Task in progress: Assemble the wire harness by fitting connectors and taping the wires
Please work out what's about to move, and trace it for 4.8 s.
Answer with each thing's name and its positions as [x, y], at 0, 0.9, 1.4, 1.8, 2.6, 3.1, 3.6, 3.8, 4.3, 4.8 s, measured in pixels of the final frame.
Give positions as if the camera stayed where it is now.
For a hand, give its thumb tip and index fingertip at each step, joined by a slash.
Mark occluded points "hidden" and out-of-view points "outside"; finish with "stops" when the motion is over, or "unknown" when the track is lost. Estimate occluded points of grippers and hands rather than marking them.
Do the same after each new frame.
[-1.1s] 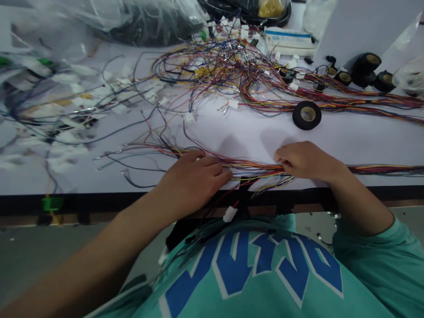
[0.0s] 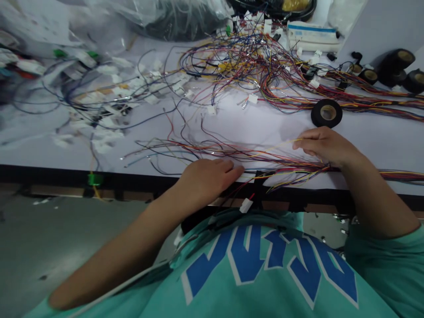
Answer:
multicolored wire harness: [270, 163] [274, 162] [272, 164] [274, 167] [276, 160] [274, 156] [274, 153] [270, 156] stops
left hand: [224, 176]/[237, 172] [263, 154]/[260, 151] [257, 159]/[256, 164] [262, 163]/[261, 163] [264, 149]/[247, 151] [247, 150]/[246, 148] [240, 148]/[246, 143] [236, 145]/[243, 140] [229, 139]/[231, 137] [233, 141]/[229, 135]
right hand: [295, 146]/[298, 152] [306, 143]/[301, 154] [292, 157]/[287, 157] [291, 153]/[289, 157] [313, 134]/[318, 132] [313, 122]/[316, 125] [320, 112]/[319, 117] [329, 158]/[323, 158] [346, 131]/[336, 138] [342, 139]/[332, 146]

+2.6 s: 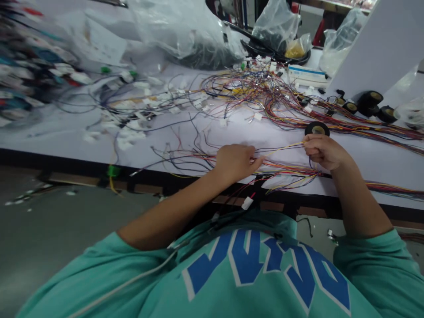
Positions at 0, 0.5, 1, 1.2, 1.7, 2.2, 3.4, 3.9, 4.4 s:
multicolored wire harness: [273, 167] [271, 164] [271, 162] [268, 163] [268, 166] [268, 164] [264, 164] [267, 165] [270, 166]
left hand: [263, 157]/[248, 159] [248, 157]/[247, 157] [242, 156]/[248, 152] [239, 152]/[246, 149] [234, 147]/[237, 145] [237, 149]/[234, 144] [219, 143]/[220, 132] [217, 144]/[218, 132] [231, 147]/[232, 142]
right hand: [303, 147]/[307, 145] [304, 138]/[307, 141] [310, 131]/[309, 134] [316, 165]/[312, 166] [327, 145]/[322, 151] [325, 151]/[319, 157] [254, 145]/[252, 145] [256, 142]/[255, 146] [279, 130]/[282, 135]

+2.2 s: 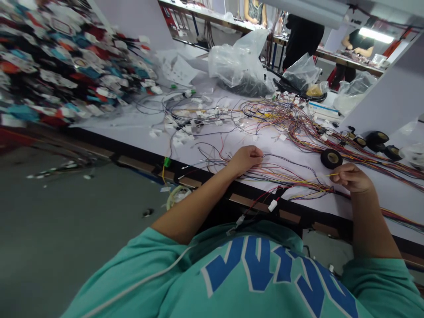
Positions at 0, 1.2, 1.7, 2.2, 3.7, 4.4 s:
multicolored wire harness: [289, 178] [285, 178] [286, 179] [291, 180] [307, 184] [294, 182]
left hand: [263, 162]/[262, 157] [251, 155]/[254, 146] [249, 155]/[252, 146] [261, 160]/[261, 155] [306, 180]/[310, 176] [314, 194]/[320, 192]
right hand: [340, 174]/[334, 179] [279, 160]/[278, 160] [280, 158]/[278, 162] [303, 152]/[305, 156] [361, 110]/[362, 122] [375, 112]/[373, 119]

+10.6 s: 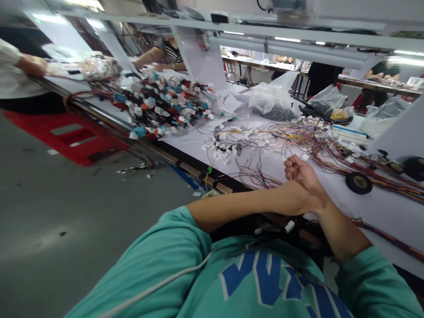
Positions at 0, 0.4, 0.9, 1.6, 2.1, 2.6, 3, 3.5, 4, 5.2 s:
multicolored wire harness: [282, 184] [300, 199] [299, 199] [297, 196] [299, 201] stops
large multi-pin connector with white and blue wires: hidden [296, 273] [300, 287] [300, 269] [297, 251] [297, 250] [296, 251] [296, 252] [296, 253] [292, 254]
left hand: [317, 217]/[314, 219] [307, 250]/[301, 262] [319, 260]/[308, 270] [235, 140]/[239, 139] [213, 127]/[215, 126] [201, 142]/[204, 143] [205, 150]/[208, 149] [208, 141]/[212, 140] unknown
right hand: [291, 153]/[294, 162] [307, 152]/[308, 156] [307, 153]/[305, 153] [300, 152]/[301, 156] [299, 153]/[300, 156] [299, 154]/[299, 157] [299, 154]/[299, 157] [299, 154]/[299, 157] [297, 154]/[298, 157] [290, 160]/[290, 159]

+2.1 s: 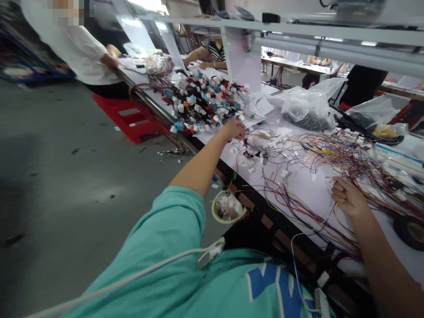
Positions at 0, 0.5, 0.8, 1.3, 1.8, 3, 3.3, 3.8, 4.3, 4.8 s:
large multi-pin connector with white and blue wires: [322, 303] [321, 301] [321, 303] [320, 303] [320, 305] [320, 314] [318, 308] stops
left hand: [245, 132]/[247, 130] [231, 145]/[233, 146] [234, 153]/[236, 152] [237, 145]/[242, 144] unknown
right hand: [335, 177]/[335, 180] [336, 177]/[334, 180] [335, 177]/[334, 180] [335, 177]/[334, 180] [334, 177]/[333, 180] [325, 185]/[325, 182] [322, 183]/[323, 185] [321, 183]/[323, 185] [324, 184]/[326, 189] [323, 187]/[326, 192]

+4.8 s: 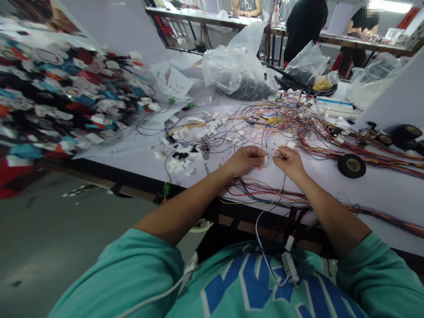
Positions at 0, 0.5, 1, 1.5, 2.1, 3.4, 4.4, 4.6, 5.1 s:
right hand: [275, 158]/[279, 162] [273, 160]/[278, 163] [273, 158]/[276, 161] [270, 157]/[274, 161] [275, 149]/[277, 157] [271, 159]/[274, 163] [269, 159]/[267, 161] [270, 156]/[268, 159] [273, 157]/[273, 161]

